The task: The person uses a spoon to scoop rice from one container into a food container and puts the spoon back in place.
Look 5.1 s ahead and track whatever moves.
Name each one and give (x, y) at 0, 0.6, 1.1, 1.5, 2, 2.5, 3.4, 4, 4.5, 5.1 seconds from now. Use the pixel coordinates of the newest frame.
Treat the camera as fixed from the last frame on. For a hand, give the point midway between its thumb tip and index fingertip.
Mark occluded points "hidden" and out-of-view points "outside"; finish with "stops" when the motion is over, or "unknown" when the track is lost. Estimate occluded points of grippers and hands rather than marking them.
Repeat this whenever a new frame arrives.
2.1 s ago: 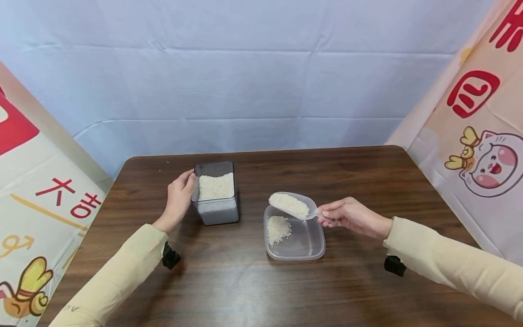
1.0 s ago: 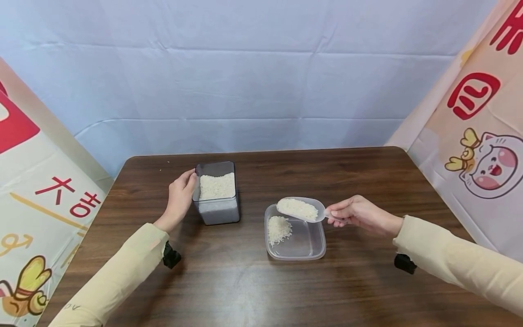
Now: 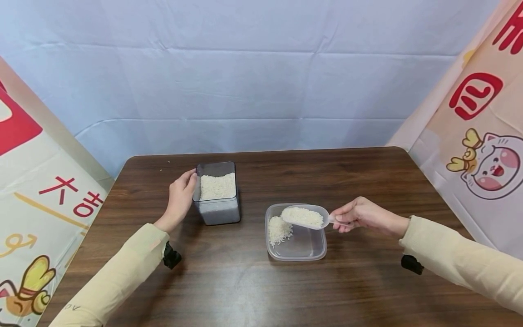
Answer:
translucent plastic scoop: (309, 217) (310, 221) (313, 225) (313, 227) (315, 227) (315, 229) (317, 232) (316, 233) (313, 231) (313, 230)
right hand: (338, 219) (340, 221) (342, 225) (343, 225) (343, 226) (344, 227) (345, 229) (343, 228) stops

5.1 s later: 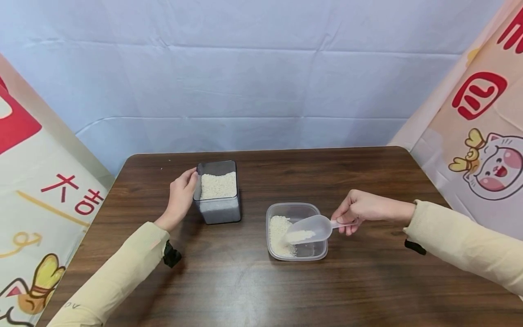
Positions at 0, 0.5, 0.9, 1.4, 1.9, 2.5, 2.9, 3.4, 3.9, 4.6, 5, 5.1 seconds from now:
translucent plastic scoop: (313, 229) (313, 228) (311, 225) (300, 217) (292, 213) (286, 209) (281, 203) (276, 201) (270, 196) (261, 190) (256, 188) (254, 188)
right hand: (341, 224) (341, 223) (339, 221) (329, 214) (321, 210) (317, 207) (313, 205) (308, 205) (301, 201) (290, 196) (284, 194) (283, 194)

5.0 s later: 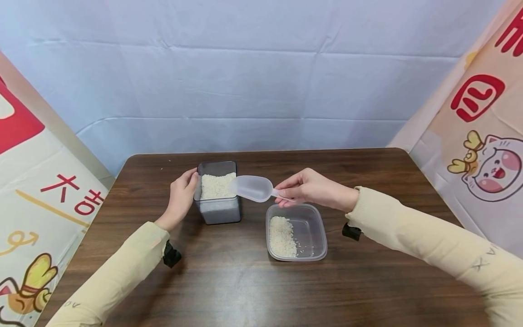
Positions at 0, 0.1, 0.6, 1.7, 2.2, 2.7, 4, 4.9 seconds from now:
translucent plastic scoop: (255, 188) (254, 188) (250, 188) (240, 188) (236, 187) (232, 188) (225, 189) (223, 189)
right hand: (283, 195) (281, 194) (274, 193) (259, 189) (254, 187) (248, 188) (238, 189) (237, 191)

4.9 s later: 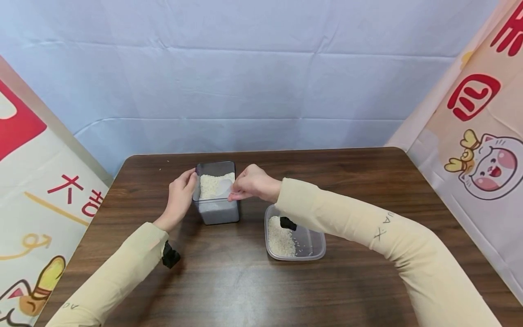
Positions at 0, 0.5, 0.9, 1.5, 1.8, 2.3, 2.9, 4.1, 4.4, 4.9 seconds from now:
translucent plastic scoop: (222, 189) (222, 188) (222, 187) (220, 187) (218, 187) (217, 187) (216, 186) (214, 184) stops
right hand: (236, 191) (236, 190) (236, 189) (236, 188) (234, 188) (233, 188) (231, 187) (229, 185) (229, 184) (232, 181)

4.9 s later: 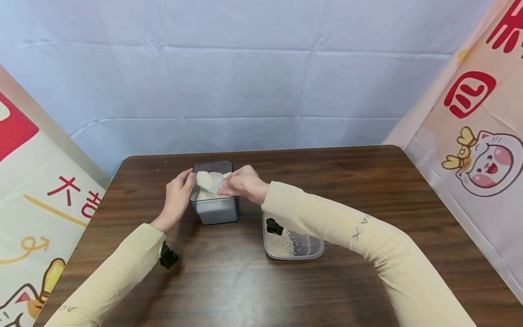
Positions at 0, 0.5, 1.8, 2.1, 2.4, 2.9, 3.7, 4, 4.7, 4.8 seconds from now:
translucent plastic scoop: (212, 182) (213, 180) (216, 180) (217, 179) (216, 180) (217, 178) (218, 177) (220, 177) (226, 180) (228, 181)
right hand: (229, 182) (231, 181) (237, 181) (238, 184) (239, 185) (242, 185) (246, 183) (249, 182) (255, 184) (257, 185)

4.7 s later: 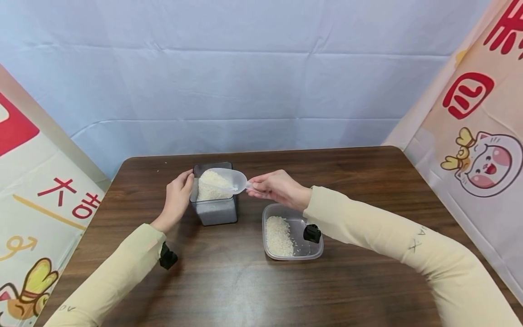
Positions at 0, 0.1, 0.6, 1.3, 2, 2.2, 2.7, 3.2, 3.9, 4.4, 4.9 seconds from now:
translucent plastic scoop: (227, 181) (229, 182) (237, 184) (249, 188) (261, 191) (264, 192) (272, 194) (277, 195) (289, 200) (294, 205) (301, 210)
right hand: (255, 185) (257, 186) (264, 189) (278, 192) (290, 195) (293, 196) (301, 198) (306, 199) (318, 203) (322, 208) (330, 212)

